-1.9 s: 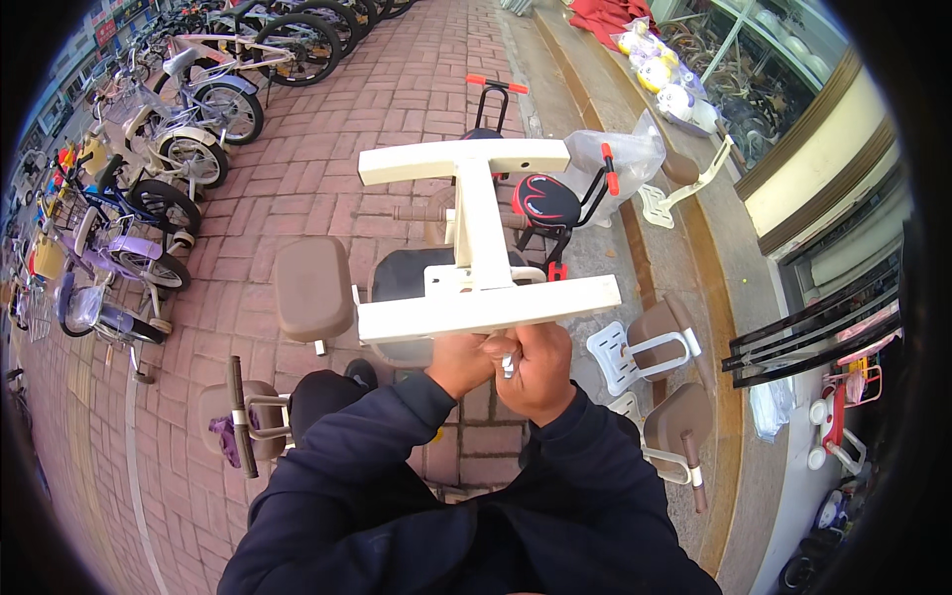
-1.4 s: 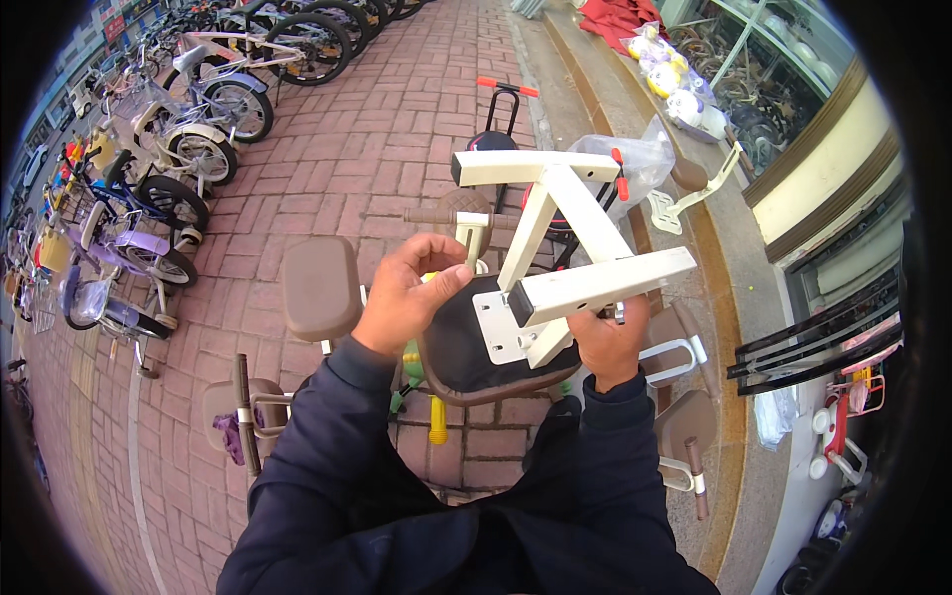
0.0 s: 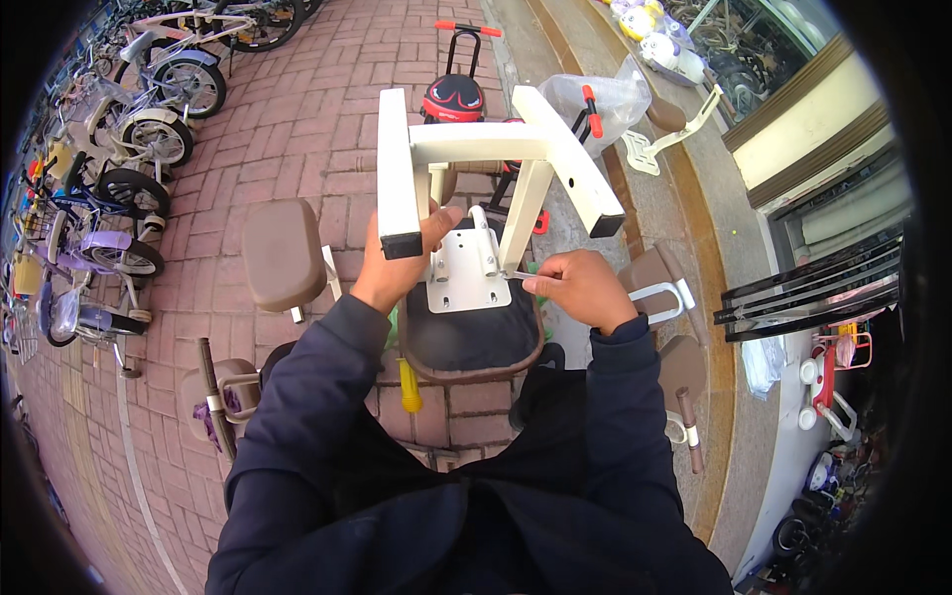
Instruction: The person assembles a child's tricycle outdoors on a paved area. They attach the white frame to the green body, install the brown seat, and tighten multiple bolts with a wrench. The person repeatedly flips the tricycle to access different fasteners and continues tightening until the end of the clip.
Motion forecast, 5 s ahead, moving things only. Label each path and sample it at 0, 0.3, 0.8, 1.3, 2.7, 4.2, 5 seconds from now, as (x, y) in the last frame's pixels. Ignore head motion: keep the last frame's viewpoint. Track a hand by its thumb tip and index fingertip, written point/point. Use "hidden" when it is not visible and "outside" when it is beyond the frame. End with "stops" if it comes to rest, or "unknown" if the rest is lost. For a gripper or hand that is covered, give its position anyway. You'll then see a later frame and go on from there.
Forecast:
child seat with rectangular brown cushion and white frame: (476, 253) (483, 258) (492, 264) (475, 255) (468, 251) (440, 243) (361, 215)
metal wrench: (518, 275) (525, 276) hidden hidden (505, 273) (641, 237) (683, 236)
left hand: (454, 215)/(444, 226) (483, 245)/(476, 244) (488, 255)/(478, 250) (483, 250)/(471, 247) (441, 228)/(434, 246) (354, 188)/(350, 208) (334, 173)/(345, 177)
right hand: (528, 283)/(544, 286) (525, 286)/(532, 285) (491, 295)/(496, 302) (490, 291)/(495, 309) (522, 285)/(519, 300) (628, 226)/(607, 243) (589, 212)/(585, 218)

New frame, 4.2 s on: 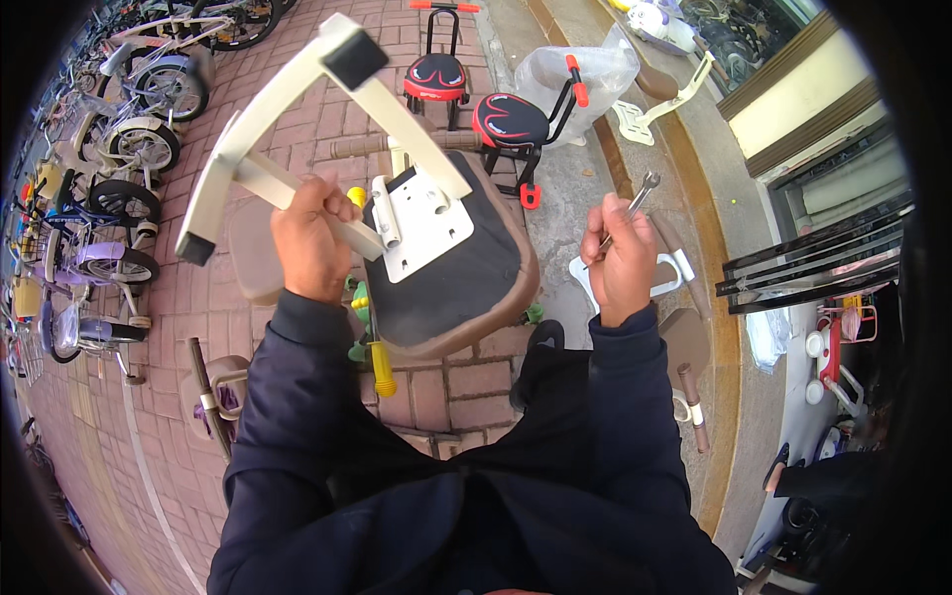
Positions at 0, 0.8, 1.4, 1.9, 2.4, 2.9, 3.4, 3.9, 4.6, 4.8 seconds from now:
child seat with rectangular brown cushion and white frame: (409, 223) (327, 201) (331, 153) (590, 198) (564, 203) (582, 183) (589, 171) (625, 162) (590, 170) (590, 170)
metal wrench: (631, 205) (674, 203) (711, 202) (860, 277) hidden hidden hidden hidden hidden (439, 158)
left hand: (324, 175)/(322, 196) (305, 162)/(317, 165) (324, 160)/(340, 160) (324, 168)/(340, 170) (339, 173)/(345, 178) (336, 177)/(343, 183) (330, 176)/(340, 179) (337, 180)/(347, 181) (298, 159)/(321, 162) (341, 166)/(327, 166)
right hand: (616, 194)/(594, 213) (574, 182)/(571, 189) (700, 244)/(676, 190) (832, 326)/(832, 284) (665, 167)/(667, 174) (669, 145)/(660, 153) (657, 114)/(649, 126) (633, 163)/(615, 163) (468, 144)/(477, 132) (445, 147)/(451, 138)

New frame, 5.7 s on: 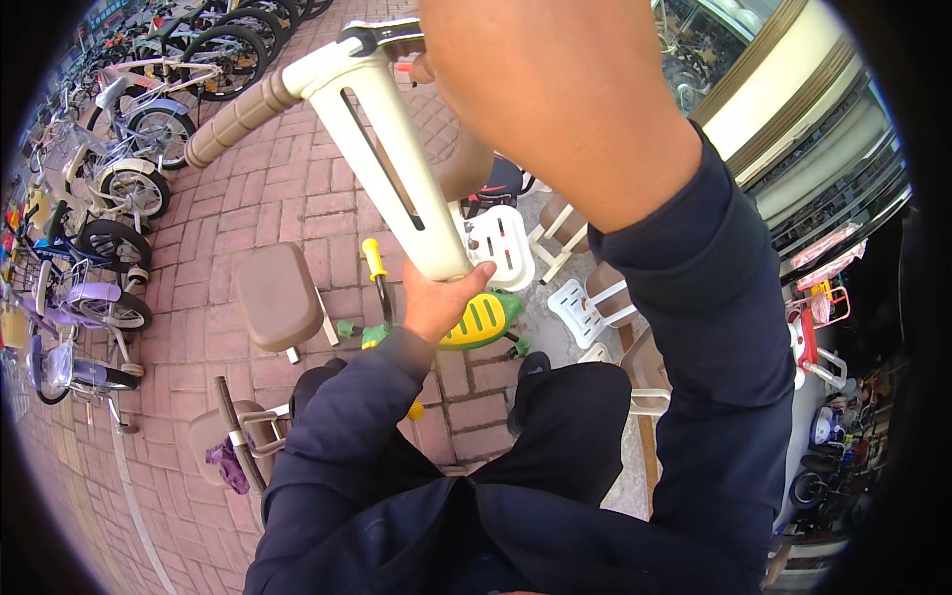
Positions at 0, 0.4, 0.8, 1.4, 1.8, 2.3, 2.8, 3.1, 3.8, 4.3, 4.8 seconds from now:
child seat with quilted brown saddle and white footrest: (439, 208) (426, 225) (416, 232) (441, 254) (437, 254) (435, 257) (415, 248) (400, 243) (444, 260) (469, 259) (484, 260)
metal wrench: (390, 34) (594, 230) (546, 257) (489, 261) (474, 273) (559, 229) (558, 235) (569, 226) hidden hidden hidden
left hand: (490, 264)/(467, 238) (411, 263)/(414, 218) (377, 243)/(413, 218) (434, 270)/(437, 245) (430, 272)/(435, 247) (427, 269)/(432, 245) (383, 243)/(420, 237) (364, 242)/(411, 233) (411, 247)/(411, 230) (456, 285)/(448, 248) (446, 291)/(452, 231)
right hand: (455, 34)/(473, 29) (565, 199)/(533, 219) (553, 223)/(531, 257) (522, 265)/(492, 255) (489, 280)/(481, 296) (534, 234)/(525, 260) (562, 210)/(542, 241) (564, 208)/(535, 221) (591, 203)/(565, 217) (601, 201)/(571, 193) (592, 210)/(570, 194)

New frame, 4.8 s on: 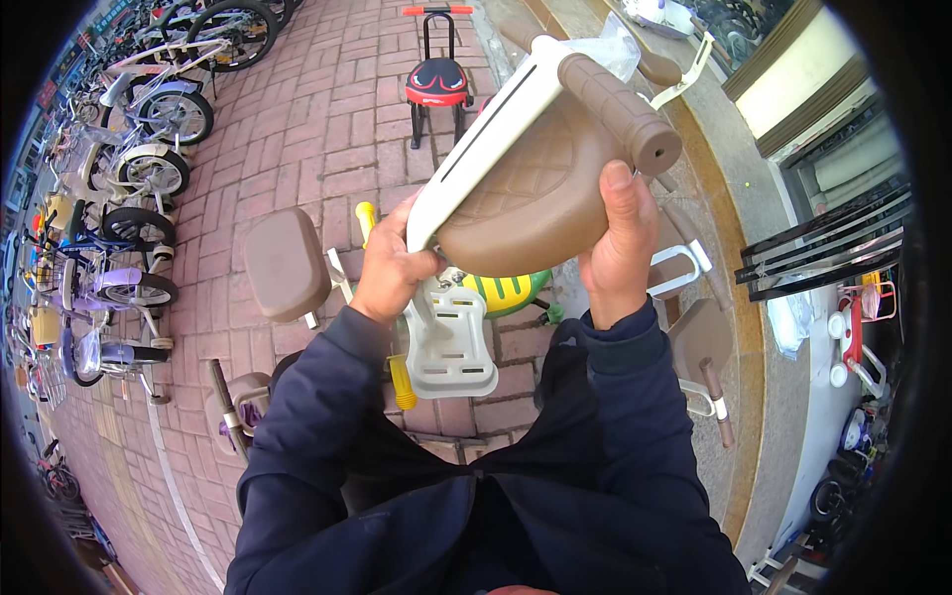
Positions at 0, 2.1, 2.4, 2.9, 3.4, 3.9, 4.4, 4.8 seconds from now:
child seat with quilted brown saddle and white footrest: (491, 223) (470, 204) (466, 219) (463, 214) (464, 217) (468, 209) (471, 208) (446, 233)
metal wrench: hidden (580, 161) (538, 180) (545, 176) (551, 172) (532, 172) (543, 142) (495, 140)
left hand: (437, 265)/(447, 191) (436, 228)/(452, 168) (455, 197)/(441, 157) (440, 167)/(417, 149) (449, 186)/(436, 131) (448, 186)/(432, 135) (468, 197)/(434, 139) (392, 158)/(433, 145)
right hand: (616, 164)/(591, 141) (516, 192)/(546, 150) (479, 225)/(517, 184) (542, 174)/(541, 173) (485, 205)/(520, 169) (466, 209)/(514, 168) (510, 169)/(524, 157) (456, 170)/(473, 188)

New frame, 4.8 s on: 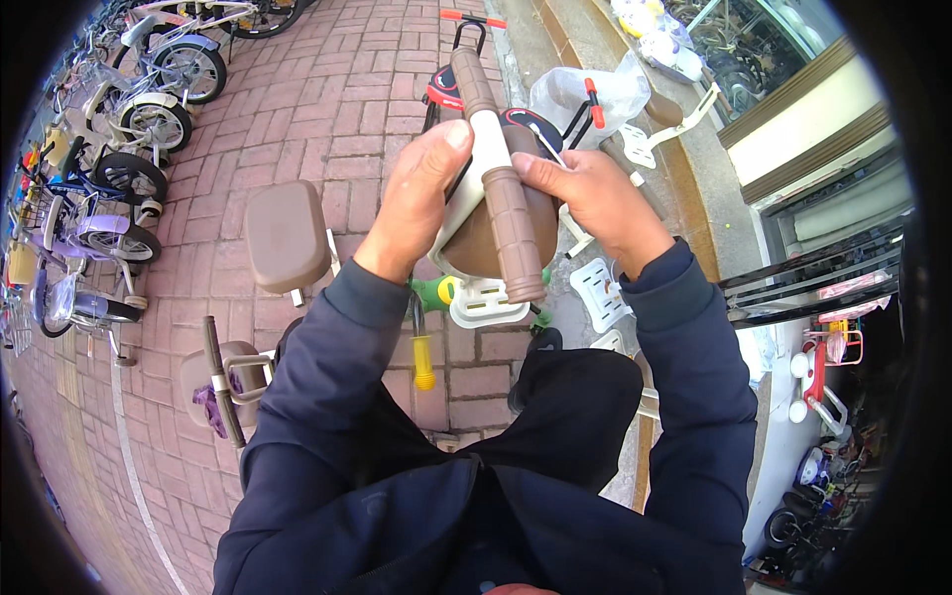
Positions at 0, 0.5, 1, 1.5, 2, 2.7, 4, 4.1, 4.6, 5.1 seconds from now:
child seat with quilted brown saddle and white footrest: (494, 216) (479, 250) (479, 244) (485, 240) (494, 251) (492, 233) (388, 181) (379, 187) (380, 177) (375, 150)
metal wrench: (547, 146) (531, 171) (531, 155) (591, 159) hidden hidden hidden hidden hidden (584, 207)
left hand: (471, 140)/(495, 138) (474, 152)/(468, 171) (462, 144)/(465, 157) (444, 143)/(442, 168) (400, 120)/(424, 162) (454, 180)/(447, 194) (323, 143)/(363, 125) (316, 145)/(357, 132) (306, 142)/(353, 118) (321, 153)/(357, 137)
right hand: (516, 163)/(515, 184) (494, 192)/(490, 197) (516, 168)/(510, 183) (583, 172)/(561, 185) (634, 217)/(603, 223) (625, 200)/(600, 207) (627, 228)/(581, 213) (623, 229)/(579, 214) (615, 229)/(568, 212) (581, 226)/(551, 235)

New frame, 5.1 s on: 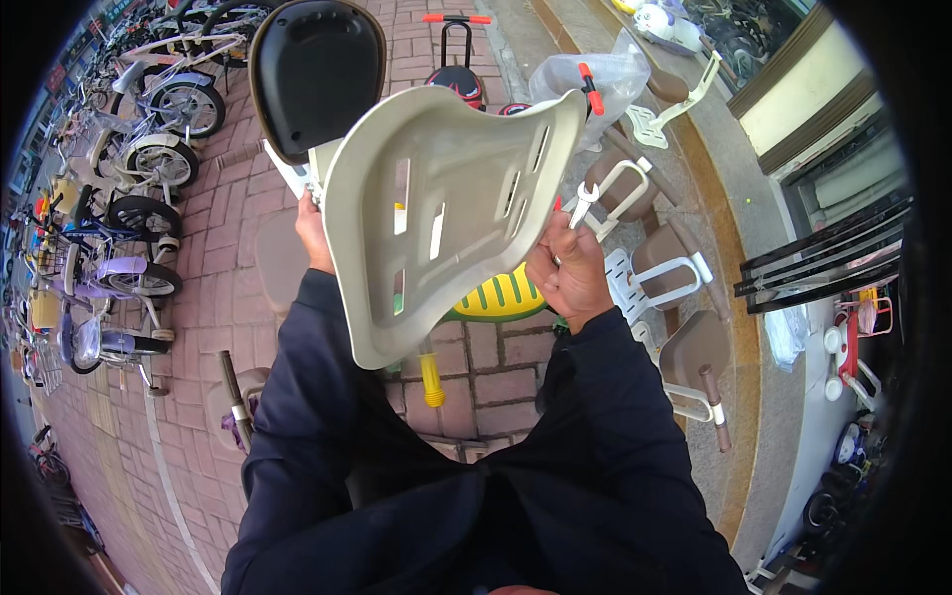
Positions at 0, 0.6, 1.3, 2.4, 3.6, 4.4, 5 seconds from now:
child seat with quilted brown saddle and white footrest: (364, 171) (323, 192) (425, 167) (389, 175) (391, 190) stops
metal wrench: (580, 208) (608, 213) (582, 207) (549, 237) (593, 220) (560, 232) (560, 224)
left hand: (312, 182)/(345, 161) (263, 194)/(286, 172) (390, 162)/(378, 159) (386, 177)/(373, 173) (338, 314)/(318, 282) (254, 411)/(240, 402) (234, 332)/(219, 308)
right hand: (577, 229)/(549, 242) (587, 212)/(574, 208) (557, 210)/(549, 208) (526, 243)/(518, 246) (571, 228)/(563, 234) (542, 243)/(536, 248) (541, 239)/(534, 242)

